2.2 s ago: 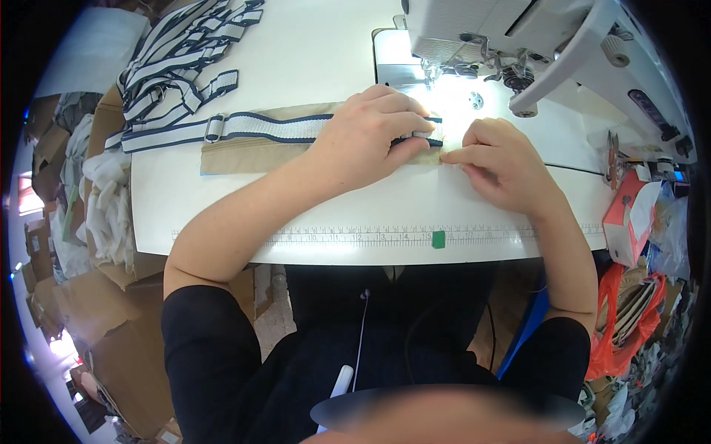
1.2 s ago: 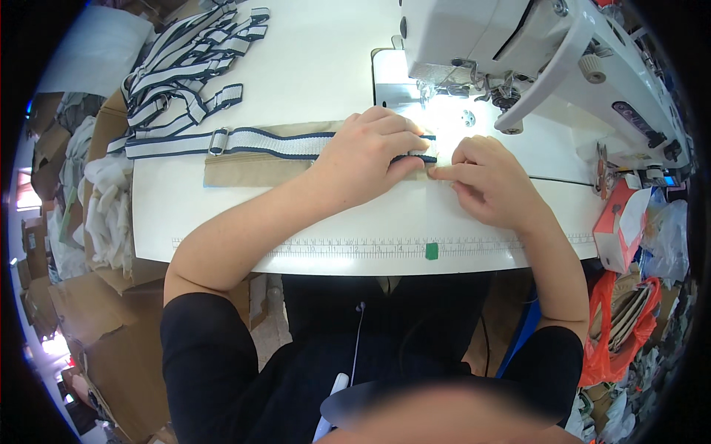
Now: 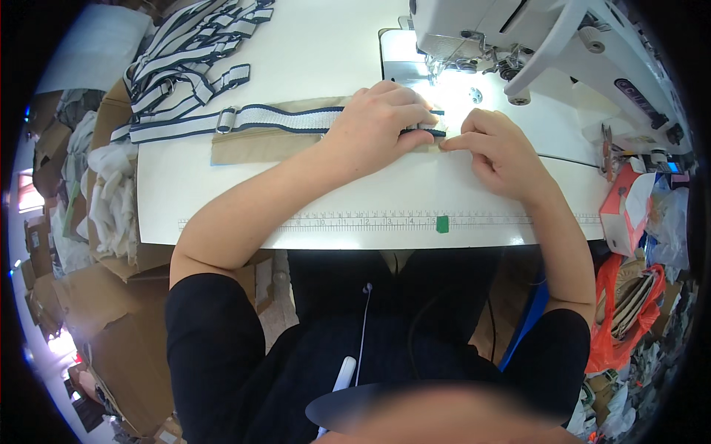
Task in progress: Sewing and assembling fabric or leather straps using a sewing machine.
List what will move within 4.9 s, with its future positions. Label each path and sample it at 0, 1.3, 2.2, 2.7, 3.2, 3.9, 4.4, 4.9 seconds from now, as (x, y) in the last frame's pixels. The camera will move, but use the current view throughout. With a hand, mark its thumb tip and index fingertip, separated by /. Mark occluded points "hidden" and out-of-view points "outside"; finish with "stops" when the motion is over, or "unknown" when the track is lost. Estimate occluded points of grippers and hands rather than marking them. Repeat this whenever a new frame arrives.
tan fabric panel with navy-edged white strap: (311, 124) (306, 108) (301, 86) (302, 84) (302, 74) (302, 75) (288, 114) (397, 129)
left hand: (426, 139)/(429, 124) (419, 121)/(423, 110) (418, 95)/(423, 84) (421, 97)/(425, 85) (417, 82)/(417, 70) (418, 84)/(413, 56) (408, 137)/(417, 111) (357, 149)/(359, 108)
right hand: (482, 155)/(452, 149) (479, 142)/(450, 136) (474, 124)/(445, 114) (476, 123)/(447, 114) (471, 108)/(443, 98) (471, 110)/(447, 98) (444, 126)/(450, 100) (505, 153)/(526, 150)

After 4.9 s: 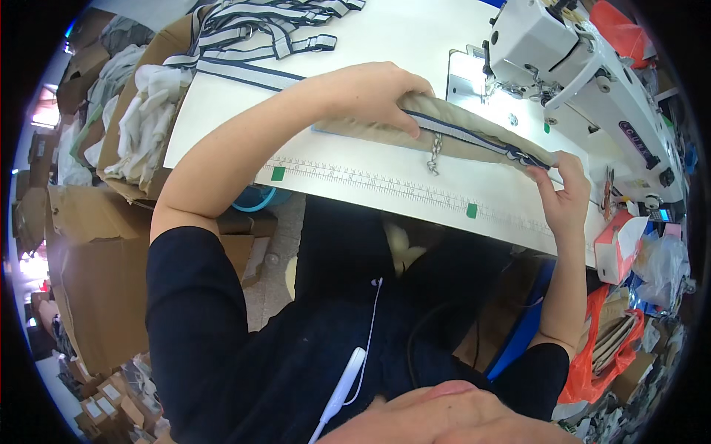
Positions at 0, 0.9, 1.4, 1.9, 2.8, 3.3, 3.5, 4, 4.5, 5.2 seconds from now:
tan fabric panel with navy-edged white strap: (450, 128) (498, 82) outside (416, 13) (420, 123) (412, 117) (426, 123) (383, 112) (345, 93) (365, 97)
left hand: (414, 134)/(422, 103) (395, 87)/(378, 72) outside unknown
right hand: (528, 168)/(545, 169) (651, 152)/(658, 140) (627, 61)/(623, 32) (379, 133)/(369, 72) (666, 214)/(672, 199) unknown

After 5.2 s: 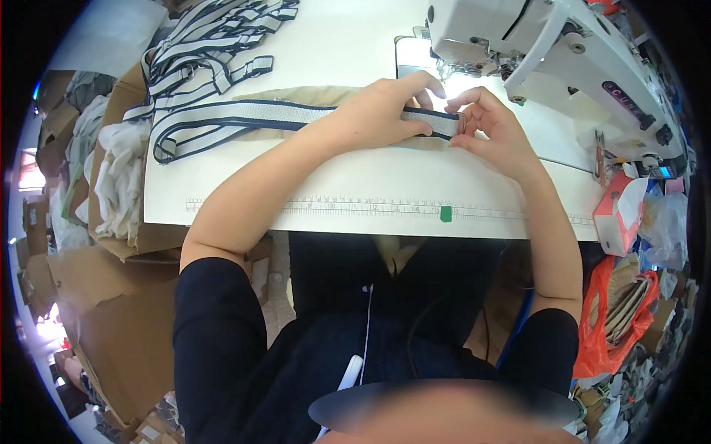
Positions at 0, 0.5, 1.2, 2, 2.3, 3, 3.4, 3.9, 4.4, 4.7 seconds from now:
tan fabric panel with navy-edged white strap: (311, 113) (302, 109) (289, 100) (292, 101) (295, 100) (288, 103) (289, 102) (308, 104) (310, 98) (309, 97)
left hand: (427, 131)/(439, 97) (425, 136)/(438, 96) (435, 123)/(437, 105) (431, 130)/(426, 109) (432, 131)/(427, 109) (416, 130)/(414, 103) (416, 117)/(400, 88) (438, 133)/(432, 107) (442, 131)/(441, 106) (442, 131)/(442, 104)
right hand: (453, 142)/(451, 109) (467, 132)/(466, 100) (473, 125)/(471, 101) (464, 140)/(458, 115) (463, 142)/(468, 117) (445, 146)/(455, 117) (454, 139)/(461, 108) (457, 147)/(452, 100) (460, 133)/(457, 102) (460, 132)/(459, 100)

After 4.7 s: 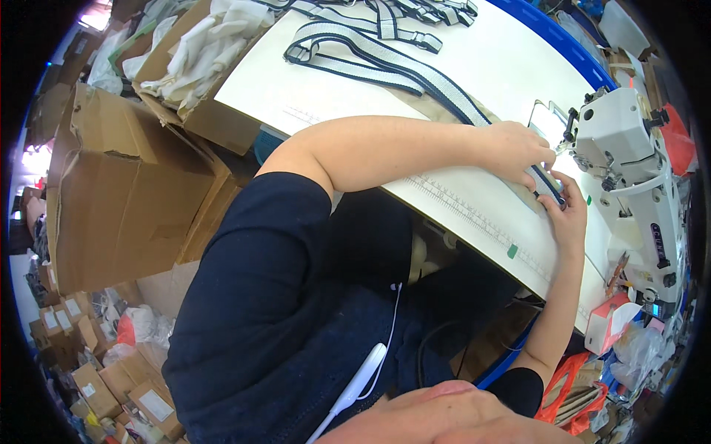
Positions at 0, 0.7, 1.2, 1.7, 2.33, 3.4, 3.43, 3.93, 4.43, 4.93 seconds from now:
tan fabric panel with navy-edged white strap: (442, 94) (469, 133) (445, 112) (443, 111) (453, 117) (454, 127) stops
navy-edged white strap with metal buckle: (367, 26) (367, 26) (354, 17) (356, 20) (379, 22) (400, 31) (400, 32) stops
left hand: (530, 189)/(541, 169) (512, 112)/(513, 100) (412, 54)/(421, 38) (427, 55)/(437, 47) (462, 59)/(465, 50) (475, 95)/(488, 82) (475, 96)/(487, 83) (474, 100)/(486, 87) (477, 93)/(487, 90) (483, 89)/(484, 86)
right hand: (537, 196)/(549, 173) (533, 203)/(545, 180) (530, 203)/(543, 180) (529, 203)/(541, 180) (533, 206)/(543, 183) (489, 105)/(503, 86) (489, 105)/(504, 87) (476, 107)/(499, 95) (489, 101)/(497, 100) (490, 99)/(498, 100)

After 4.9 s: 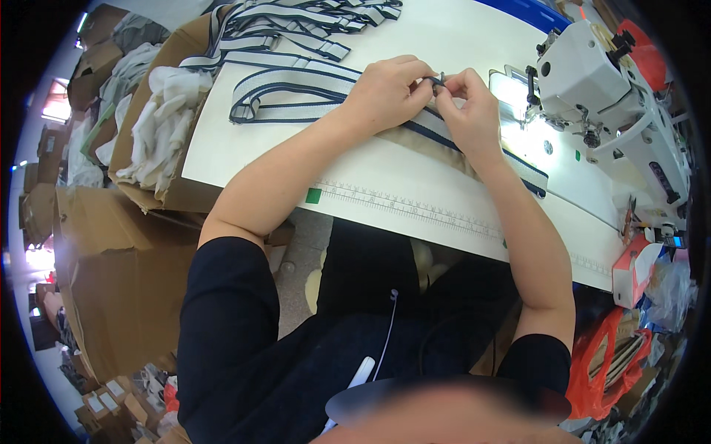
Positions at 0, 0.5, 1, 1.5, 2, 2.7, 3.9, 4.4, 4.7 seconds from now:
navy-edged white strap with metal buckle: (317, 67) (302, 67) (302, 66) (304, 62) (303, 62) (301, 65) (323, 64) (312, 65) (302, 64)
left hand: (427, 83)/(429, 79) (440, 96)/(438, 78) (441, 94)/(442, 78) (434, 85)/(443, 61) (434, 93)/(437, 60) (438, 100)/(431, 73) (419, 93)/(417, 83) (415, 87)/(415, 80) (416, 80)/(418, 74)
right hand: (439, 90)/(448, 88) (451, 94)/(453, 84) (457, 92)/(458, 85) (466, 86)/(469, 82) (463, 85)/(465, 81) (453, 93)/(454, 85) (618, 221)/(634, 219) (615, 214)/(625, 212) (613, 214)/(626, 213)

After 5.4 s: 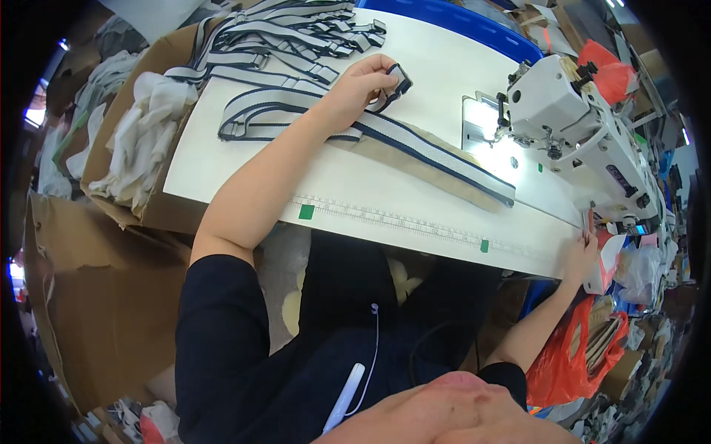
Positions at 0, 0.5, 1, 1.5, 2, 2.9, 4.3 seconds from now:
metal thread snips: (587, 228) (427, 126) (424, 123) (430, 124) (430, 119) (423, 117) (423, 122)
left hand: (392, 79)/(396, 78) (387, 70)/(393, 73) (393, 75)/(397, 76) (406, 90)/(407, 89) (411, 102)/(408, 97) (402, 97)/(403, 90) (404, 103)/(407, 95)
right hand: (581, 236)/(585, 229) (431, 111)/(407, 134) (428, 105)/(406, 126) (434, 103)/(407, 127) (432, 104)/(415, 128) (430, 109)/(421, 131) (430, 109)/(422, 136)

